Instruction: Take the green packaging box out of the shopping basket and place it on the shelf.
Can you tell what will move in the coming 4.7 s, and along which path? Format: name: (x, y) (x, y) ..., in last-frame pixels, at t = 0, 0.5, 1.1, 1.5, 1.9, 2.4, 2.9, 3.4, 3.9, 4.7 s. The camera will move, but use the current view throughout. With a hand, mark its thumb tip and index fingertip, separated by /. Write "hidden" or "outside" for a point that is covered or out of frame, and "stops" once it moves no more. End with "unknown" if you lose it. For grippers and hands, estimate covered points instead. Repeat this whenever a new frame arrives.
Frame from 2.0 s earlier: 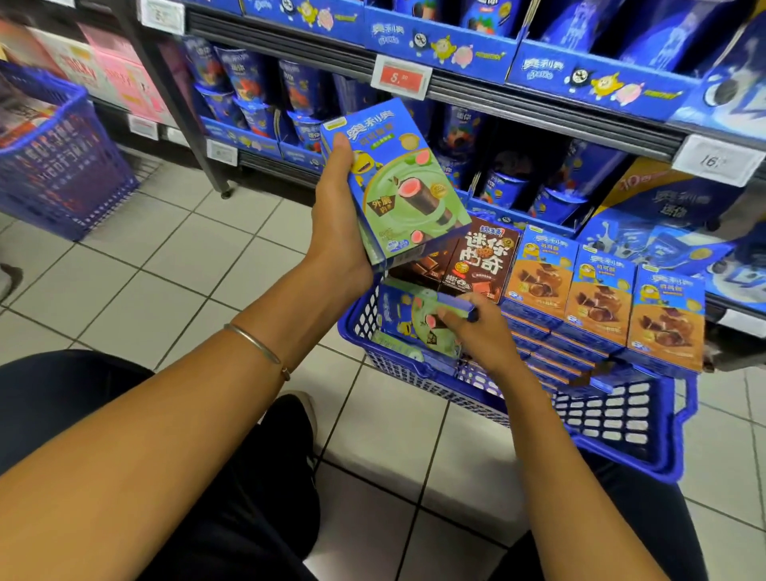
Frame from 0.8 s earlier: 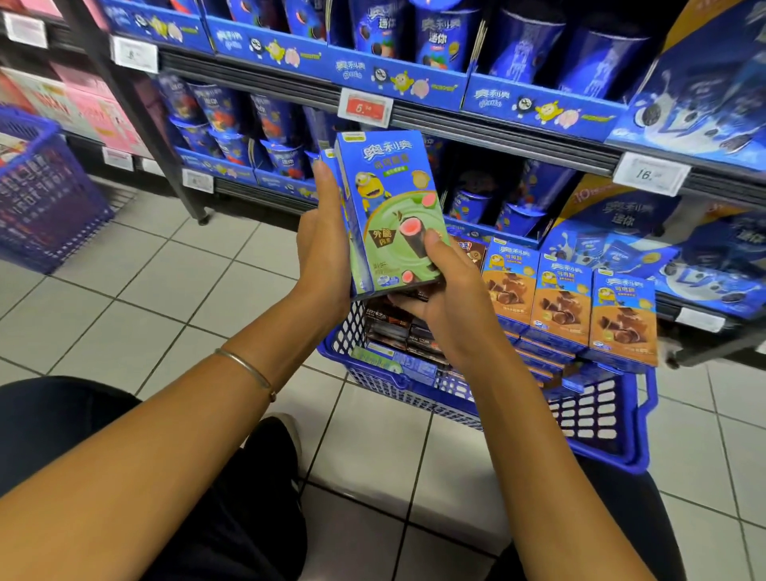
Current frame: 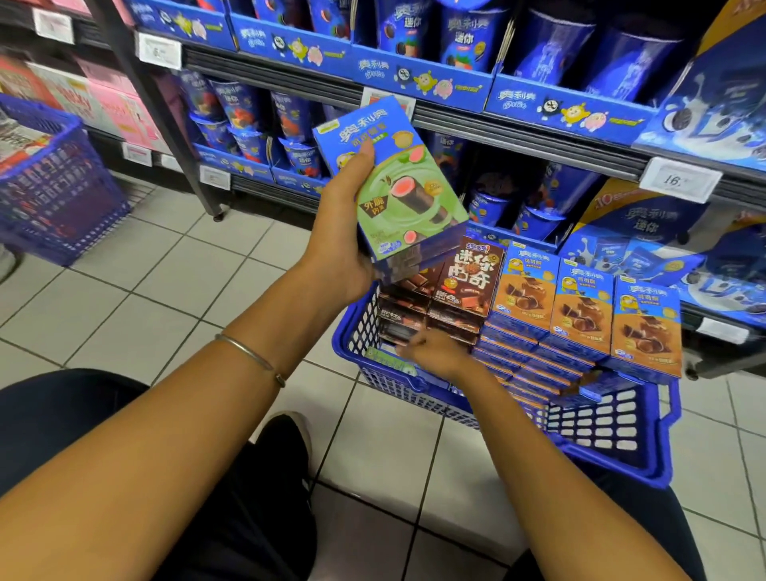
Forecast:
green and blue Oreo box: (390, 182) (383, 171) (402, 184) (418, 205) (439, 208) (394, 136) hidden hidden hidden hidden
green and blue Oreo box: (395, 362) (406, 338) (517, 248) (583, 199) (507, 189) (451, 68) hidden hidden hidden hidden
left hand: (375, 156)/(412, 170) (332, 130)/(404, 150) (363, 146)/(419, 164) (398, 155)/(401, 183) (456, 156)/(417, 173) (411, 96)/(417, 132) unknown
right hand: (395, 350)/(411, 361) (408, 323)/(416, 349) (544, 244)/(514, 246) (612, 215)/(577, 202) (537, 200)/(500, 198) (486, 107)/(466, 118) unknown

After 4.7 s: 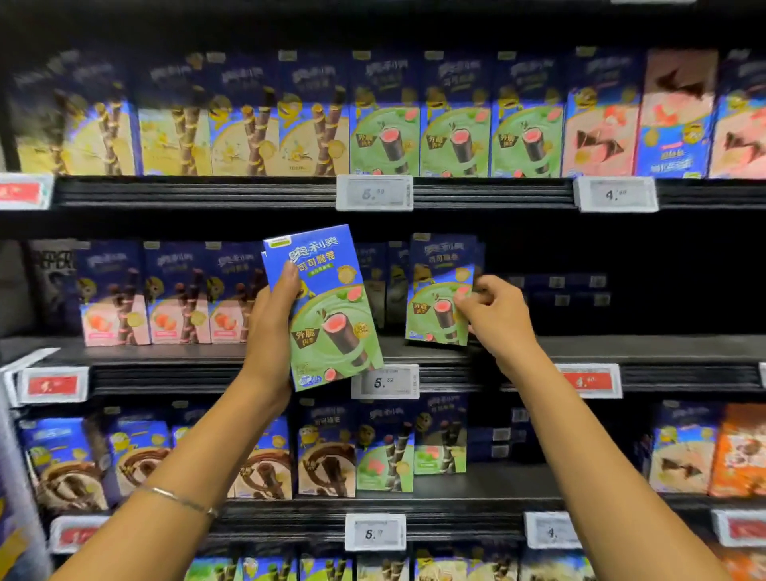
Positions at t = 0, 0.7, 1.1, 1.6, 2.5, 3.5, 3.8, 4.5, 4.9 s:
green and blue Oreo box: hidden hidden hidden hidden (333, 294) (345, 293) (348, 296) (402, 292) (375, 290)
green and blue Oreo box: (323, 305) (329, 294) (334, 295) (354, 295) (465, 286) (462, 286) (464, 279) stops
green and blue Oreo box: (439, 290) (457, 279) (461, 277) (468, 268) hidden hidden hidden hidden hidden
left hand: (297, 260)/(324, 277) (304, 251)/(317, 266) (310, 249)/(321, 264) (333, 249)/(336, 263) (303, 254)/(319, 272) (318, 252)/(330, 272) (318, 253)/(329, 269) (263, 276)/(241, 274) (258, 277)/(238, 273)
right hand: (457, 295)/(458, 290) (442, 300)/(445, 302) (432, 298)/(441, 279) (400, 256)/(400, 270) (474, 287)/(483, 292) (470, 292)/(495, 280) (399, 274)/(409, 276) (405, 295)/(434, 289) (387, 297)/(404, 293)

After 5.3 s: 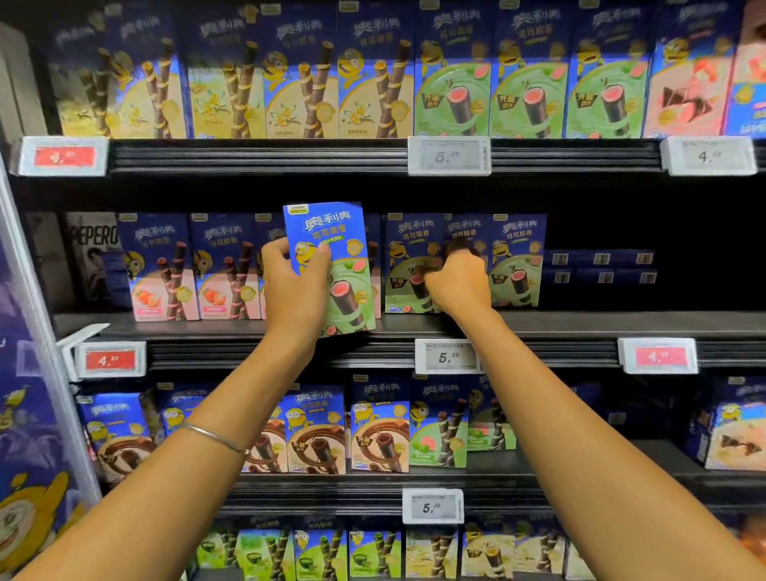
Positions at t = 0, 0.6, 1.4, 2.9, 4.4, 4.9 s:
green and blue Oreo box: (448, 264) (464, 258) hidden hidden hidden hidden
green and blue Oreo box: (332, 268) (352, 268) (494, 268) (467, 264) stops
left hand: (320, 249)/(303, 245) (337, 246)/(322, 243) (447, 280)/(434, 226) (438, 257)/(419, 198) outside outside
right hand: (428, 271)/(441, 269) (437, 273)/(456, 267) (506, 271)/(512, 267) (495, 261)/(507, 260) outside outside

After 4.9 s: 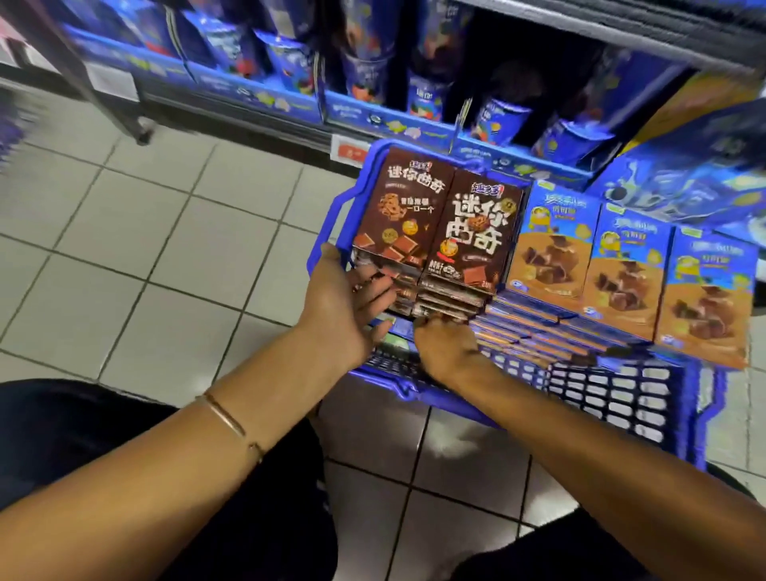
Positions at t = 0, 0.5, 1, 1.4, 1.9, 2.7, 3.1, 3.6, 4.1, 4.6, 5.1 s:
left hand: (331, 244)/(382, 265) (324, 218)/(383, 243) unknown
right hand: (433, 339)/(425, 324) (427, 362)/(443, 326) unknown

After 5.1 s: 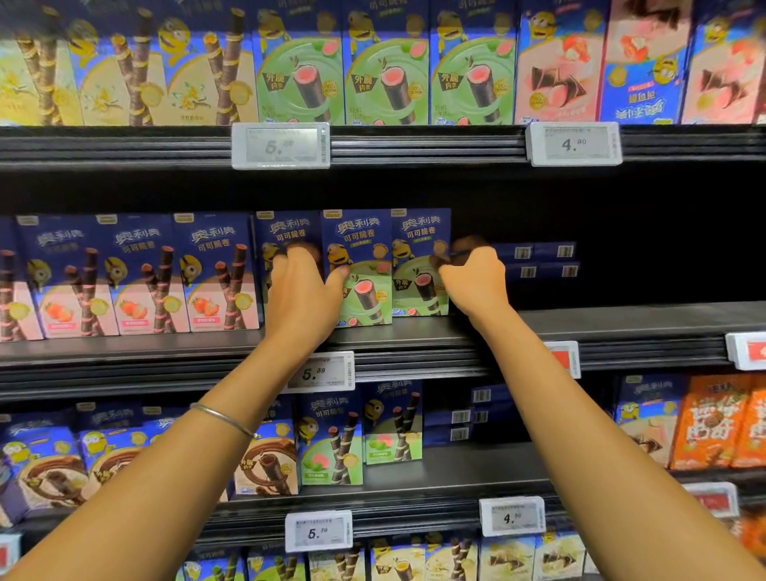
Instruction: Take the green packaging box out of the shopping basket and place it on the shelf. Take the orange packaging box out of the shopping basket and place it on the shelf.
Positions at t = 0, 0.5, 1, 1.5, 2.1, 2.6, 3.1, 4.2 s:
green and blue Oreo box: (420, 262) (421, 262) (440, 270) hidden hidden hidden hidden hidden
green and blue Oreo box: (357, 267) (357, 268) (375, 273) hidden hidden hidden hidden hidden
left hand: (342, 262)/(316, 264) (341, 259)/(305, 256) (327, 288)/(310, 276) outside outside outside outside outside
right hand: (440, 263)/(452, 253) (434, 263)/(451, 258) (543, 298)/(527, 288) outside outside outside outside outside

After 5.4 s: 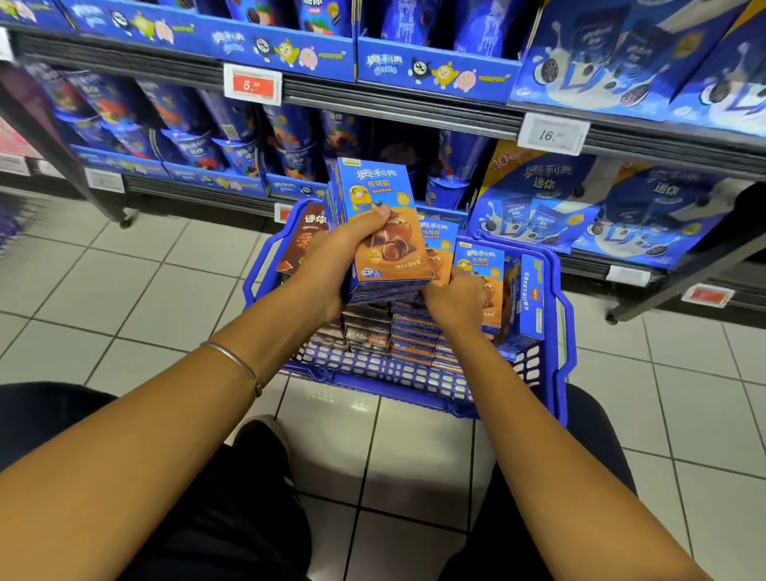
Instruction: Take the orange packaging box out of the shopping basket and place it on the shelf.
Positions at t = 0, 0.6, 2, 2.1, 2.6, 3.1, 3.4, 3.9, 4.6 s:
orange and blue Oreo box: (436, 249) (466, 219) hidden hidden hidden hidden hidden hidden hidden
large orange and blue box: (527, 300) (527, 300) (527, 300) (527, 300) (520, 285) (529, 177) (451, 162) (414, 15) hidden
left hand: (391, 215)/(394, 223) (347, 182)/(381, 189) (429, 214)/(407, 219) (419, 226)/(412, 227) (428, 228)/(424, 235) (422, 217)/(412, 223) (413, 205)/(400, 203) (369, 78)/(357, 94) unknown
right hand: (421, 273)/(441, 284) (462, 256)/(439, 258) (436, 231)/(441, 229) (456, 227)/(444, 231) (505, 313)/(535, 294) (566, 213)/(548, 201) (493, 184)/(481, 174) (442, 77)/(440, 58) unknown

